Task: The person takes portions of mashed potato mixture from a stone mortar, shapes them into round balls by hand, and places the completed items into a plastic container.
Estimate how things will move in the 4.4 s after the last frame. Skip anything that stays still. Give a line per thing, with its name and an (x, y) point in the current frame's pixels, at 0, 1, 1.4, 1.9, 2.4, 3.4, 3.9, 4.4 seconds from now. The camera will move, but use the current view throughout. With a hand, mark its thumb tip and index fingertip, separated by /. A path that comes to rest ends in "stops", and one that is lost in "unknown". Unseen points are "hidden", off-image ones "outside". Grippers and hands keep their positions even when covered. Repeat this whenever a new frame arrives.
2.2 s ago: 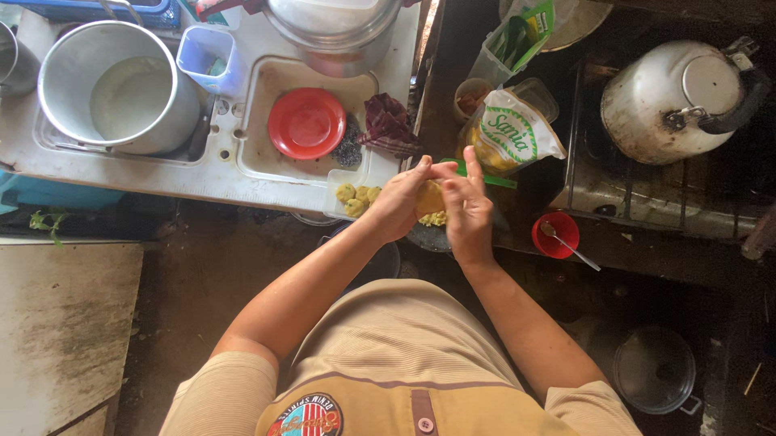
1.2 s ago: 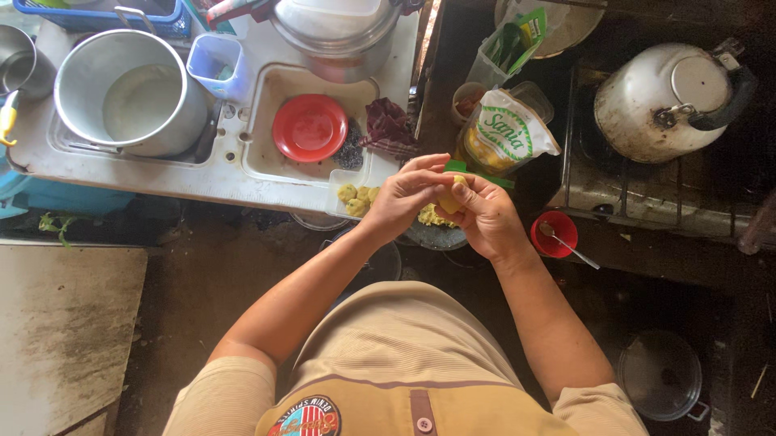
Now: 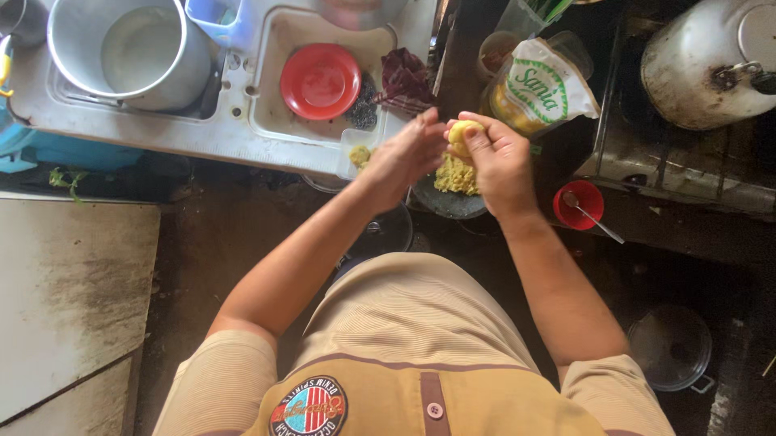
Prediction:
yellow mashed potato ball: (463, 136) (428, 162) (421, 169) (444, 155) (427, 142) (381, 166) hidden hidden
left hand: (418, 121)/(440, 113) (420, 148)/(440, 140) (411, 140)/(436, 142) (419, 159)/(430, 134) (421, 154)/(421, 113) (311, 223)/(306, 214) (319, 220)/(314, 213) (329, 218)/(323, 212)
right hand: (468, 131)/(458, 119) (436, 174)/(444, 130) (432, 172)/(430, 135) (453, 154)/(446, 138) (444, 129)/(422, 127) (373, 172)/(380, 163) (430, 143)/(428, 137) (441, 164)/(443, 138)

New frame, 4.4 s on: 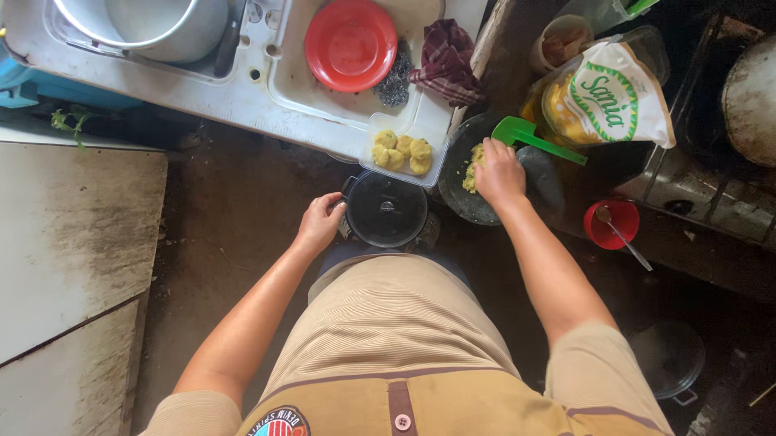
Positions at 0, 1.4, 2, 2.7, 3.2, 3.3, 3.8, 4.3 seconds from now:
yellow mashed potato ball: hidden (484, 149) (496, 177) (503, 192) (498, 186) (494, 186) (500, 194) (495, 183)
left hand: (344, 205)/(339, 195) (330, 221)/(325, 212) (372, 157)/(370, 142) (321, 190)/(319, 182) stops
right hand: (477, 166)/(484, 137) (486, 154)/(490, 152) (511, 173)/(503, 166) (525, 148)/(510, 177) (522, 168)/(502, 170) (495, 173)/(497, 168) (517, 155)/(503, 183) (502, 172)/(493, 168)

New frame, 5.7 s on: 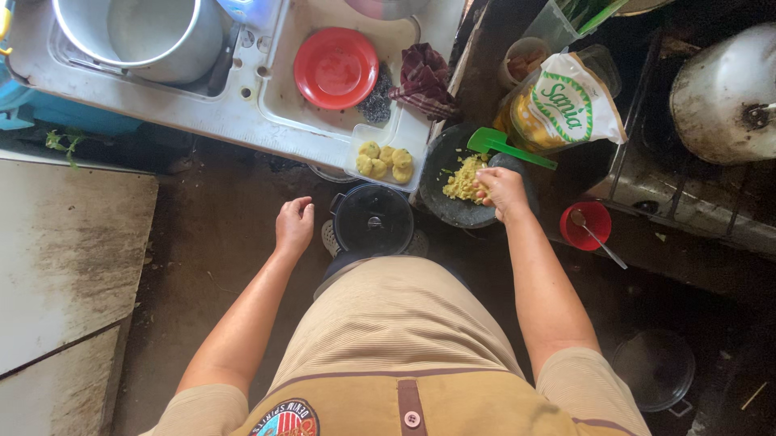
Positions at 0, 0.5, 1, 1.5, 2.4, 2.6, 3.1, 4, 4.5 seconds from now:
yellow mashed potato ball: (486, 188) (491, 179) (498, 168) (495, 170) hidden hidden (491, 177) (478, 186) (479, 193)
left hand: (311, 204)/(309, 199) (311, 203)/(309, 198) (312, 201)/(310, 196) (314, 200)/(312, 195) (311, 197)/(311, 194) (311, 196)/(311, 193) (323, 192)/(323, 189) (469, 197)/(481, 163) (474, 182)/(487, 162)
right hand: (477, 175)/(475, 172) (506, 150)/(496, 178) (513, 155)/(496, 152) (494, 163)/(490, 153) (524, 145)/(502, 167) (529, 140)/(512, 173) (504, 159)/(494, 156) (517, 161)/(471, 160) (504, 161)/(468, 154)

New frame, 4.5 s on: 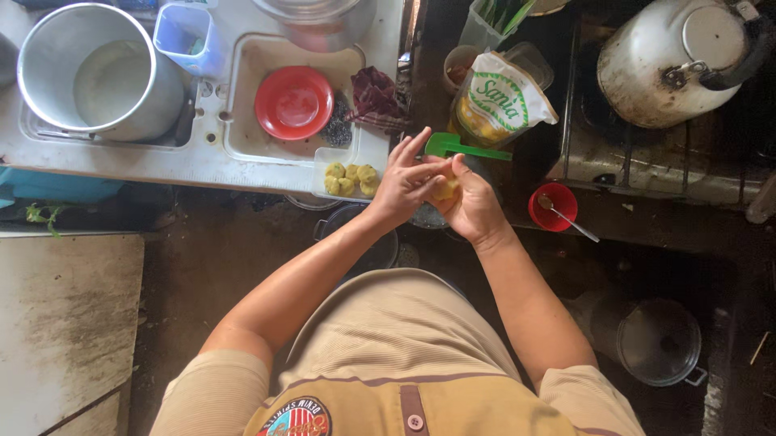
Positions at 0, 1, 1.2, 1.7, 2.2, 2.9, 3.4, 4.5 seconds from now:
yellow mashed potato ball: (445, 188) (424, 178) (422, 173) (426, 174) (448, 180) (438, 180) (439, 178) (423, 173)
left hand: (440, 179)/(448, 159) (416, 162)/(438, 155) (425, 166)/(445, 157) (414, 150)/(444, 159) (413, 156)/(433, 139) (442, 210)/(447, 149) (441, 209)/(453, 155) (408, 155)/(432, 151)
right hand: (459, 153)/(427, 154) (437, 181)/(437, 143) (428, 187)/(428, 151) (426, 178)/(435, 136) (447, 178)/(446, 160) (457, 170)/(433, 168) (438, 184)/(430, 169) (455, 175)/(467, 136)

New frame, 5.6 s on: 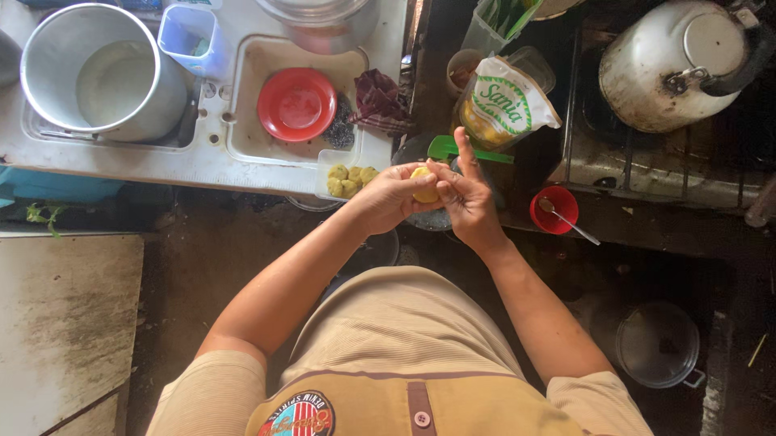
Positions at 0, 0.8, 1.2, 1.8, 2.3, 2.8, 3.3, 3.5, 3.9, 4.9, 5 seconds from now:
yellow mashed potato ball: (424, 184) (423, 180) (427, 177) (428, 178) (447, 170) (443, 168) (441, 169) (441, 170) (435, 172) (424, 183) (425, 185)
left hand: (428, 173)/(444, 169) (428, 171)/(443, 167) (430, 168)/(445, 163) (419, 155)/(446, 155) (426, 179)/(431, 145) (424, 176)/(423, 163) (428, 173)/(428, 165) (423, 170)/(421, 160) (415, 165)/(422, 149) (417, 185)/(429, 153) (418, 184)/(433, 158)
right hand: (438, 188)/(429, 164) (431, 197)/(432, 172) (436, 194)/(441, 159) (448, 176)/(459, 135) (459, 167)/(448, 156) (453, 165)/(443, 155) (449, 168)/(442, 158) (450, 168)/(444, 159) (451, 168)/(439, 160) (438, 174)/(419, 172) (433, 175)/(418, 171)

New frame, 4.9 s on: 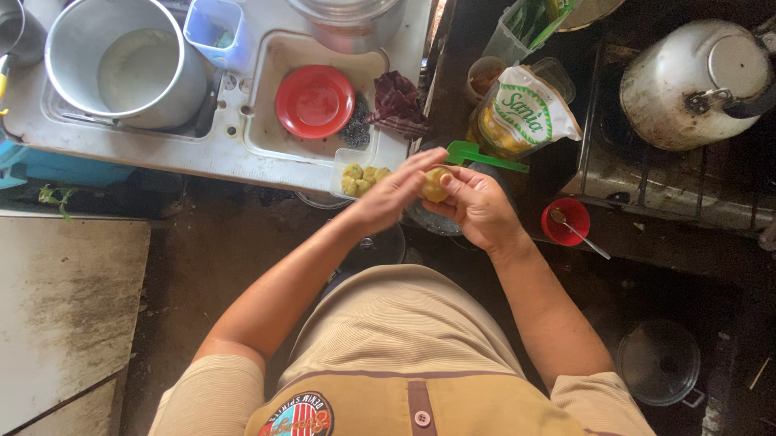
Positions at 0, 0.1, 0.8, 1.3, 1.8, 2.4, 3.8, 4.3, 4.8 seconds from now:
yellow mashed potato ball: (436, 184) (438, 186) (413, 178) (411, 186) (408, 178) (406, 180) (388, 182) hidden hidden
left hand: (429, 186)/(444, 154) (431, 185)/(447, 159) (405, 163)/(427, 159) (413, 171)/(432, 170) (404, 159)/(426, 158) (390, 151)/(422, 163) (307, 215)/(310, 210) (305, 215)/(307, 213) (319, 212)/(321, 210)
right hand: (451, 176)/(432, 172) (446, 176)/(431, 171) (419, 195)/(417, 160) (426, 181)/(422, 175) (428, 191)/(430, 151) (408, 187)/(418, 138) (385, 185)/(393, 176) (412, 161)/(414, 154) (447, 184)/(437, 169)

